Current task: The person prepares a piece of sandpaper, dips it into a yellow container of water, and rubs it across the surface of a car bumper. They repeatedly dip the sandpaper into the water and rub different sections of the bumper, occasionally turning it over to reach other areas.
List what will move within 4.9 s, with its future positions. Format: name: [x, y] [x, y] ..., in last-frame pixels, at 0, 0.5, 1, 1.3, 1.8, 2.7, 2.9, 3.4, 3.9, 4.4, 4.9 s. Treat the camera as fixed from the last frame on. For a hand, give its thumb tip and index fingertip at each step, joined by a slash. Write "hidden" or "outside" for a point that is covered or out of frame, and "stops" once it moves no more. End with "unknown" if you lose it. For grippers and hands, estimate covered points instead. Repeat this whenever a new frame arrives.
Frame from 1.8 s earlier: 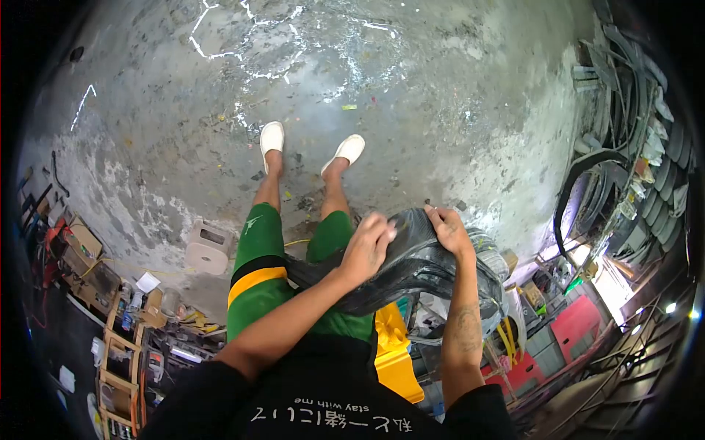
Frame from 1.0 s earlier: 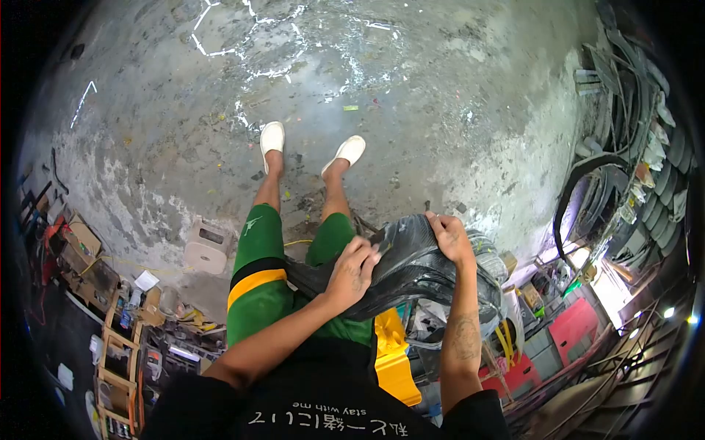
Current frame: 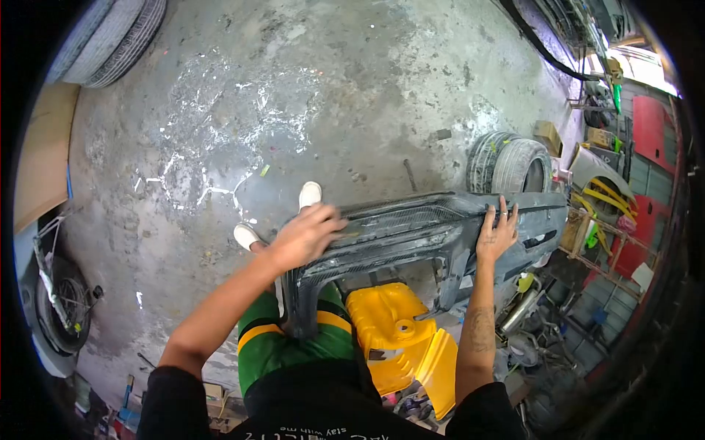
grey car bumper: [460, 233] [463, 228] [477, 233] stops
dark sandpaper sheet: [339, 231] [199, 218] [189, 292] [196, 269] [181, 269] [368, 285] [297, 282] [283, 276] [340, 292] [171, 281] [380, 299]
thin brown sanding stick: [227, 233] [202, 214] [191, 290] [198, 267] [185, 267] hidden hidden [283, 276] [225, 280] [171, 281] [229, 301]
left hand: [332, 233]/[340, 218] [206, 219]/[203, 210] [190, 291]/[186, 290] [199, 272]/[194, 268] [186, 271]/[181, 263] [381, 290]/[375, 282] [315, 280]/[310, 272] [292, 269]/[290, 261] [349, 291]/[350, 285] [174, 269]/[178, 264] [385, 288]/[388, 284]
right hand: [491, 206]/[503, 196] [473, 196]/[483, 187] [465, 215]/[480, 204] [429, 315]/[429, 312] [382, 320]/[370, 312] [417, 335]/[411, 331] [394, 323]/[386, 316] [407, 324]/[399, 307] [398, 326]/[392, 320] [397, 316]/[391, 307] [408, 313]/[384, 311]

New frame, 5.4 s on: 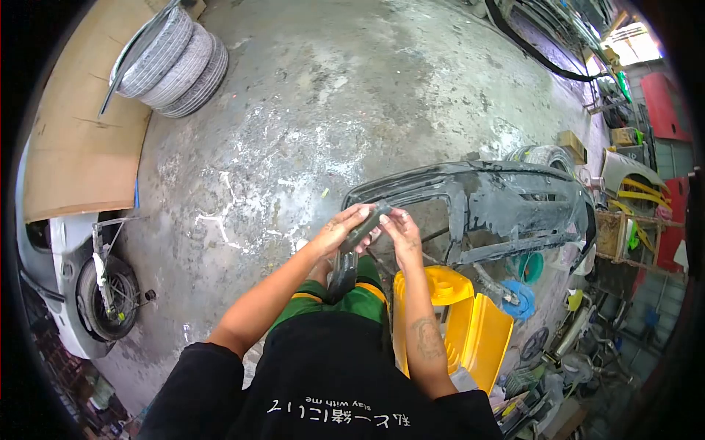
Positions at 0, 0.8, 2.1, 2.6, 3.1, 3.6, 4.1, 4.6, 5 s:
dark sandpaper sheet: [367, 225] [393, 233] hidden [464, 303] [338, 246] [286, 225] [304, 240] [295, 225] [299, 244]
thin brown sanding stick: [361, 231] [317, 229] hidden hidden hidden hidden hidden hidden hidden
black sanding block: hidden hidden hidden [474, 313] [332, 248] [256, 248] [284, 233] [274, 228] [273, 240]
left hand: [368, 213]/[375, 209] [322, 228]/[325, 230] [335, 235]/[333, 228] [417, 263]/[423, 250] [341, 259]/[336, 230] [247, 239]/[251, 227] [291, 225]/[292, 205] [266, 214]/[276, 196] [267, 227]/[280, 215]
right hand: [383, 216]/[386, 208] [386, 233]/[393, 224] [402, 318]/[406, 324] [466, 308]/[466, 305] [338, 238]/[338, 241] [295, 230]/[307, 201] [318, 224]/[315, 226] [310, 208]/[313, 211] [316, 225]/[318, 227]

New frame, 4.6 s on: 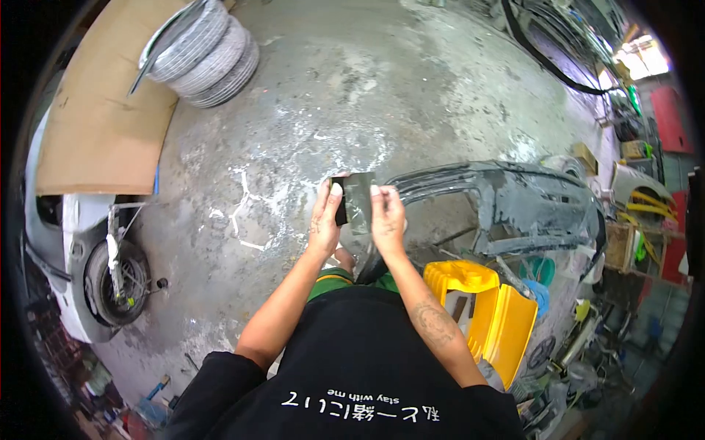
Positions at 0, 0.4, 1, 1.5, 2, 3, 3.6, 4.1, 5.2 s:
dark sandpaper sheet: [359, 200] [363, 217] [366, 231] [359, 232] [360, 238] [372, 233] [362, 234] [367, 195] [386, 179]
black sanding block: [339, 201] [338, 212] [360, 233] [353, 232] [357, 239] [370, 234] [362, 234] [367, 195] [386, 179]
left hand: [336, 186]/[342, 172] [335, 199]/[344, 190] [366, 231]/[369, 211] [357, 238]/[354, 212] [365, 247]/[365, 221] [374, 244]/[374, 216] [372, 243]/[376, 217] [371, 199]/[372, 186] [384, 162]/[390, 164]
right hand: [375, 186]/[374, 190] [381, 200]/[379, 204] [382, 213]/[373, 213] [381, 223]/[376, 212] [379, 230]/[372, 218] [378, 229]/[382, 217] [369, 226]/[371, 216] [471, 297]/[463, 295] [415, 183]/[411, 191]

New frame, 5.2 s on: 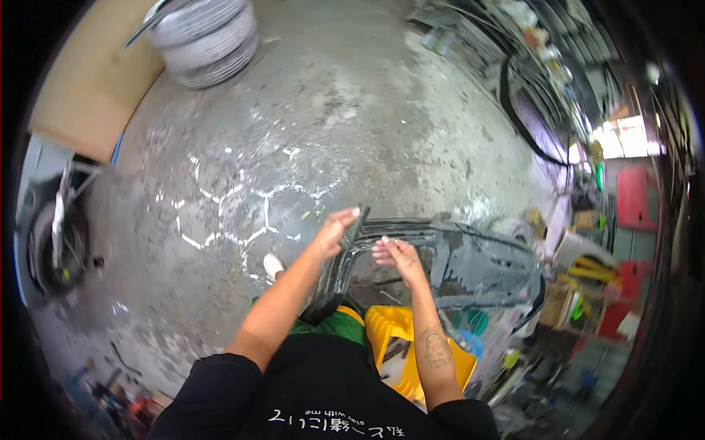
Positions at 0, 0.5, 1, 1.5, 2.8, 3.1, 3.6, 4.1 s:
grey car bumper: [468, 264] [428, 252] [457, 256] [463, 265] [475, 265] stops
dark sandpaper sheet: [356, 225] [305, 258] [316, 268] [301, 264] [267, 260] [304, 297] [333, 417] [361, 401]
black sanding block: [356, 225] [305, 258] [316, 268] [301, 264] [267, 260] [304, 297] [333, 417] [361, 401]
left hand: [358, 210]/[363, 211] [310, 257]/[309, 251] [320, 270]/[320, 264] [300, 259]/[300, 257] [275, 260]/[269, 254] [310, 299]/[305, 290] [329, 417]/[340, 411] [356, 402]/[368, 398]
right hand: [385, 237]/[377, 242] [346, 217]/[358, 222] [342, 229]/[357, 224] [345, 230]/[361, 225] [373, 373]/[378, 374] [336, 401]/[335, 400] [261, 425]/[257, 421] [208, 425]/[205, 421]

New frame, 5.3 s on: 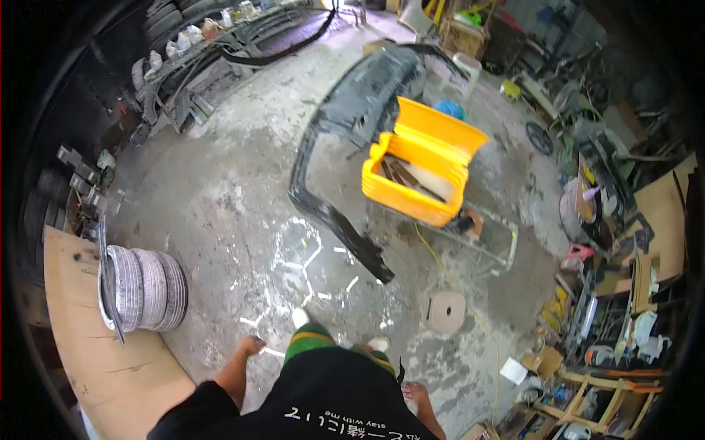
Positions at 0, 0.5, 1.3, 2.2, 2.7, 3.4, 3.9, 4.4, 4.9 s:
grey car bumper: [352, 110] [352, 110] [352, 110] [374, 89] [376, 103] [375, 104] [359, 103] [338, 122] [338, 124]
metal stand with blue rag: [443, 111] [443, 111] [443, 111] [443, 111] [443, 111] [443, 111] [443, 111] [380, 92] [381, 108]
left hand: [266, 340]/[262, 342] [210, 321]/[211, 325] [194, 201]/[196, 204] [301, 64]/[302, 65] [351, 57]/[349, 64] [371, 52]/[375, 61] [369, 45]/[372, 56] [359, 62]/[360, 68] [369, 88]/[367, 93]
right hand: [404, 378]/[404, 381] [328, 264]/[330, 267] [267, 150]/[274, 154] [352, 70]/[368, 80] [382, 83]/[383, 99] [384, 87]/[385, 97] [345, 87]/[342, 94] [301, 84]/[287, 88] [298, 80]/[284, 84]

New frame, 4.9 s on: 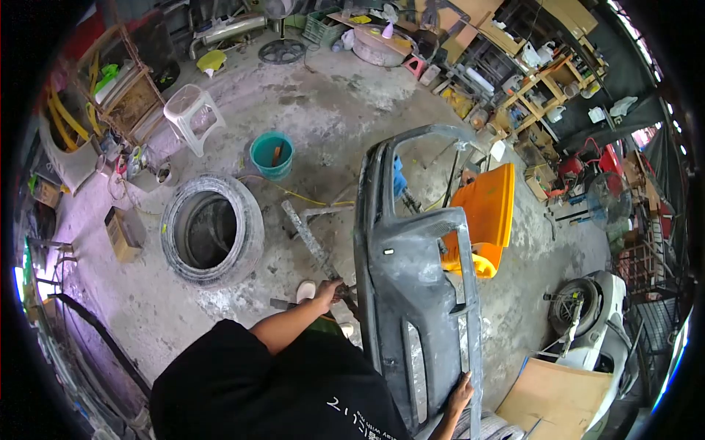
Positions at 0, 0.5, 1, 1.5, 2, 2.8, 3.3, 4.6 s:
grey car bumper: [424, 313] [425, 327] [405, 343] [378, 388] [382, 384] [430, 336] [404, 352] [298, 349]
metal stand with blue rag: [333, 258] [326, 271] [299, 300] [280, 299] [280, 333] [325, 356] [312, 372] [312, 372]
left hand: [345, 280]/[342, 282] [334, 296]/[332, 296] [296, 343]/[293, 337] [258, 337]/[258, 331] [254, 348]/[244, 336] [351, 379]/[348, 369] [360, 385]/[361, 366] [230, 351]/[236, 342]
right hand: [470, 370]/[458, 386] [478, 373]/[468, 389] [472, 382]/[467, 395] [450, 408]/[451, 420] [453, 403]/[455, 414] [492, 356]/[493, 367] [480, 356]/[482, 368] [340, 337]/[348, 336]

